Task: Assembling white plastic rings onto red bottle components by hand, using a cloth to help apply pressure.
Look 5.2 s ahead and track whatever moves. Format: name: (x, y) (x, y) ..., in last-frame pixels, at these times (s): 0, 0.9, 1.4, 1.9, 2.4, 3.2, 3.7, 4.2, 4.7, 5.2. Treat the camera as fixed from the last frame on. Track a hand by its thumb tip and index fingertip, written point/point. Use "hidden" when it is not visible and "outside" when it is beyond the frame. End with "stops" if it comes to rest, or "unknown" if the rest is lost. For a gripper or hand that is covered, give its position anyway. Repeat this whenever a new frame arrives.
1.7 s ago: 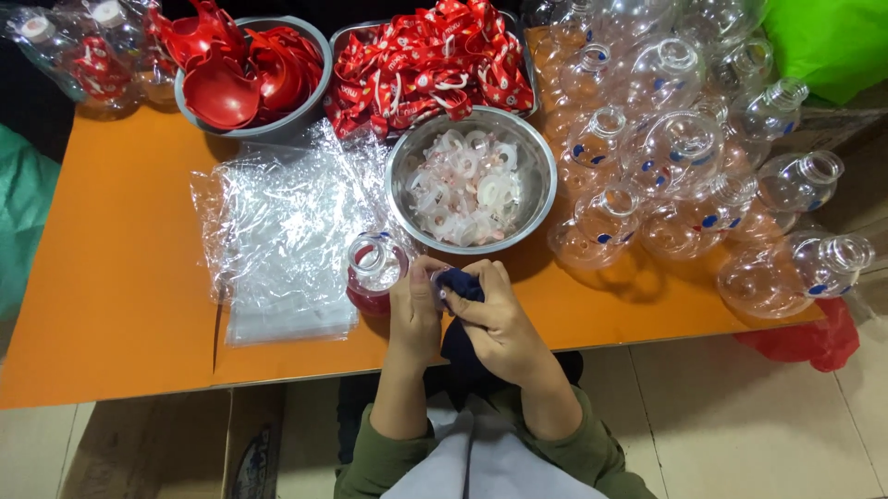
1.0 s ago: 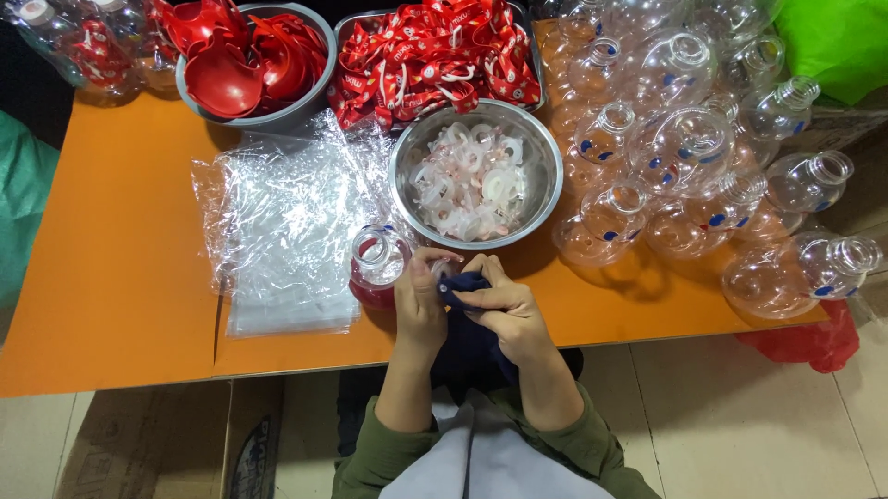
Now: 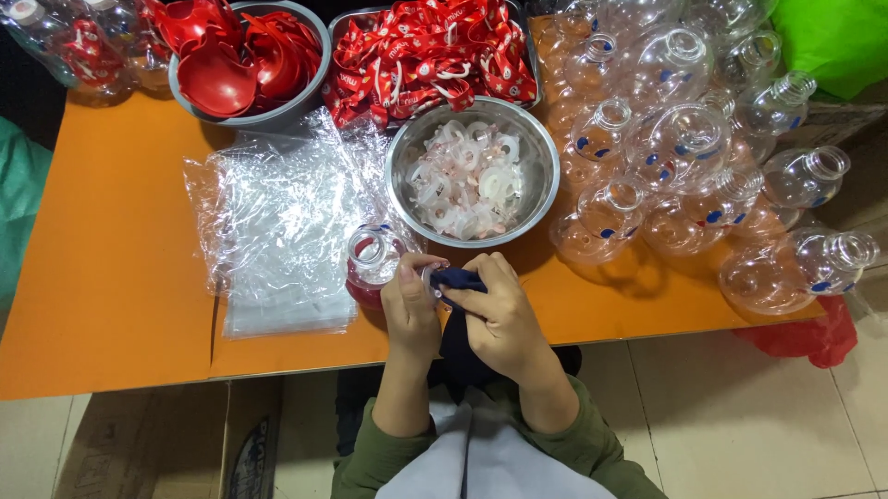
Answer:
dark navy cloth: (458, 308) (461, 297) (464, 311) (474, 336) (461, 328) (471, 314) (477, 330) (485, 353) (490, 325) (484, 328)
clear pinkish bottle cap: (433, 280) (436, 276) (435, 270) (449, 278) (432, 259) (449, 259) (463, 269) (482, 276) (471, 265) (462, 267)
left hand: (400, 267)/(442, 264) (406, 268)/(446, 261) (406, 270)/(441, 249) (427, 276)/(452, 251) (411, 268)/(409, 264) (455, 268)/(440, 278) (469, 281)/(451, 287) (467, 294)/(467, 276) (476, 282)/(452, 225) (447, 279)/(437, 223)
right hand: (466, 292)/(437, 295) (469, 284)/(434, 281) (456, 313)/(444, 293) (451, 294)/(464, 295) (456, 289)/(452, 269) (463, 277)/(456, 246) (488, 279)/(478, 253) (505, 281)/(484, 247) (468, 282)/(493, 246) (474, 271)/(473, 265)

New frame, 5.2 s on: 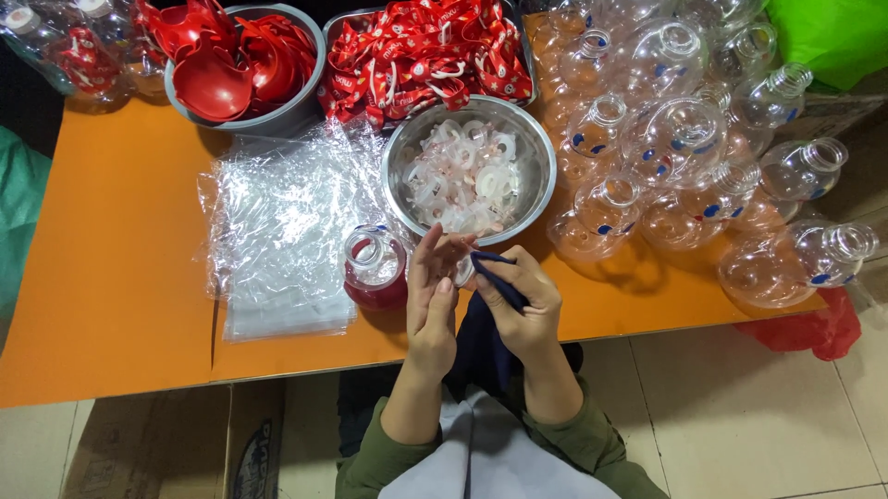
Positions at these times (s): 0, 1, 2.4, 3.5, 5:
dark navy cloth: (486, 330) (491, 329) (504, 253) (485, 282) (485, 282)
clear pinkish bottle cap: (462, 269) (447, 288) (485, 295) (457, 196) (454, 199)
left hand: (448, 282)/(437, 225) (457, 294)/(456, 259) (502, 302)/(501, 265) (438, 186)/(441, 156) (423, 195)/(451, 198)
right hand: (475, 273)/(473, 267) (513, 270)/(518, 243) (502, 275)/(489, 256) (459, 203)/(465, 190) (486, 211)/(490, 205)

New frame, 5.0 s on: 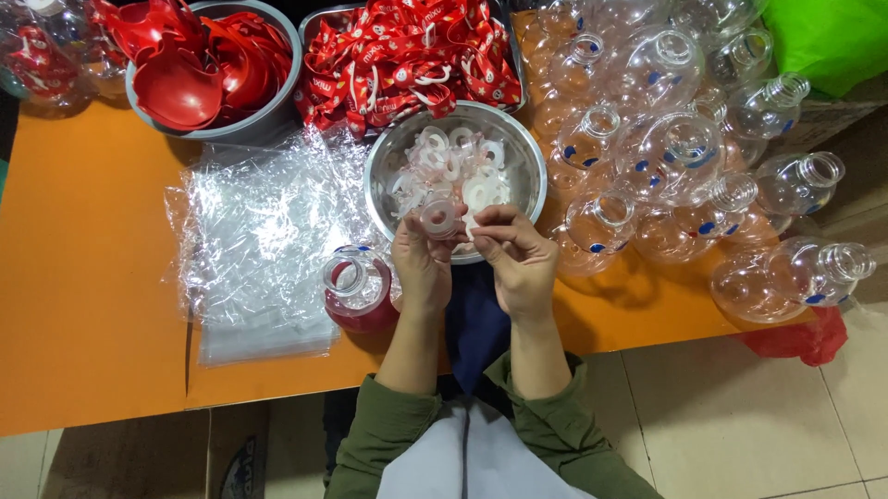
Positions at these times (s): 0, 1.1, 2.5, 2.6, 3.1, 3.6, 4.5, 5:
clear pinkish bottle cap: (440, 219) (456, 227) (448, 225) (448, 227) (454, 228) (450, 228) (467, 222) (466, 224)
white plastic ring insert: (472, 223) (458, 228) (448, 225) (448, 227) (454, 228) hidden hidden hidden
left hand: (406, 216)/(436, 217) (460, 240)/(463, 224) (440, 230)/(448, 219) (439, 230)/(447, 217) (445, 231)/(454, 221) (444, 232)/(445, 218) (462, 233)/(442, 195) (461, 233)/(451, 207)
right hand: (473, 237)/(477, 229) (463, 224)/(461, 223) (462, 233)/(474, 203) (460, 232)/(467, 208) (461, 227)/(466, 209) (460, 226)/(463, 208) (471, 234)/(490, 196) (465, 233)/(484, 198)

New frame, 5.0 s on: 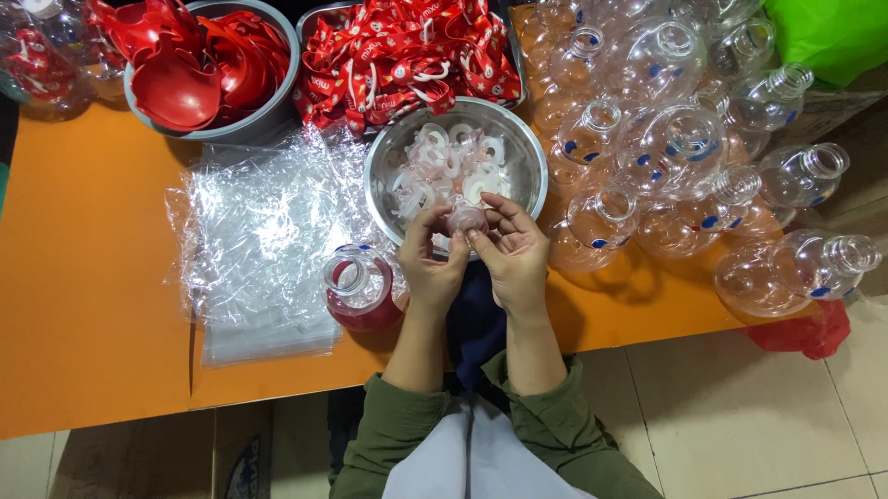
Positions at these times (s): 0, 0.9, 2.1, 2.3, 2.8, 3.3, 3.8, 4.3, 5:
clear pinkish bottle cap: (466, 220) (458, 221) (463, 224) (460, 220) (460, 219) (457, 216) (461, 221) (462, 218) (463, 240)
right hand: (465, 230)/(484, 193) (467, 227)/(474, 198) (467, 222)/(489, 210) (464, 223)/(485, 211) (466, 225)/(488, 197) (464, 228)/(484, 204) (464, 225)/(487, 203) (464, 225)/(489, 203) (472, 231)/(485, 225)

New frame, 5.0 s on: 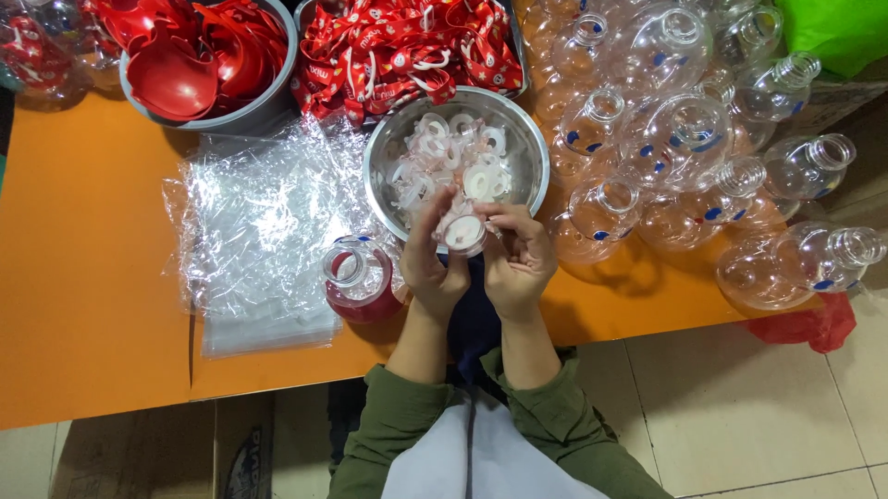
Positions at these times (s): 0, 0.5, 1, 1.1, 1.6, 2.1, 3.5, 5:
clear pinkish bottle cap: (465, 234) (464, 254) (460, 242) (458, 237) (463, 220) (465, 217) (458, 216) (457, 222)
white plastic ring insert: (465, 233) (464, 254) (460, 243) (458, 238) hidden hidden hidden hidden
left hand: (460, 224)/(436, 201) (471, 247)/(447, 244) (456, 249)/(442, 228) (454, 240)/(444, 226) (455, 222)/(453, 229) (456, 218)/(454, 225) (454, 216)/(456, 218) (453, 220)/(449, 229)
right hand: (474, 226)/(487, 219) (470, 242)/(484, 241) (466, 238)/(480, 211) (465, 237)/(480, 199) (463, 232)/(475, 199) (463, 227)/(477, 196) (464, 218)/(472, 197) (460, 220)/(465, 202)

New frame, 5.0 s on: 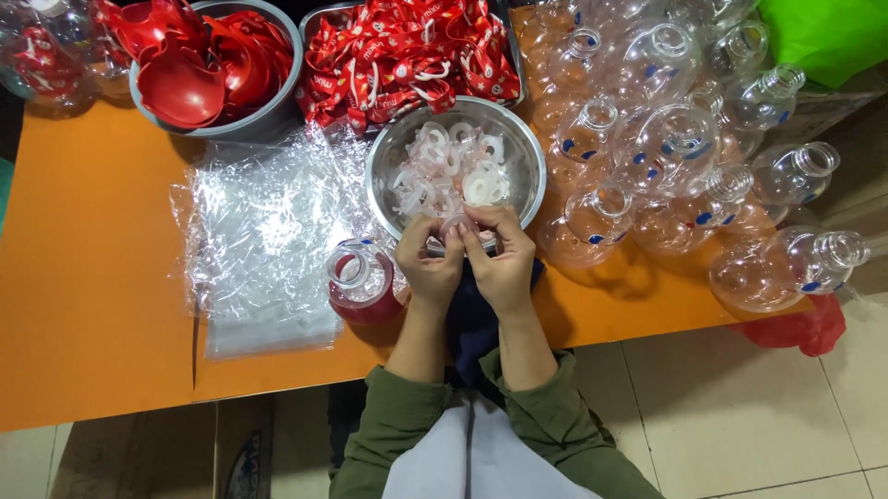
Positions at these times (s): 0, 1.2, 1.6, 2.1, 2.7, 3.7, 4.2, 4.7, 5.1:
clear pinkish bottle cap: (457, 226) (443, 300) (450, 307) (418, 269) (341, 272) (348, 261) (348, 255) stops
white plastic ring insert: hidden (443, 300) (450, 307) (418, 269) hidden (348, 261) (348, 255) stops
left hand: (453, 224)/(449, 233) (463, 326)/(428, 262) (461, 324)/(418, 270) (381, 282)/(309, 250) (388, 260)/(349, 236) (382, 263)/(352, 244) (390, 264)/(353, 242) (374, 263)/(347, 244) (392, 269)/(349, 241)
right hand: (460, 224)/(465, 207) (493, 310)/(494, 299) (429, 333)/(452, 275) (395, 280)/(400, 244) (340, 279)/(308, 253) (351, 280)/(316, 235) (335, 280)/(344, 230) (325, 283)/(326, 207) (328, 275)/(334, 230)

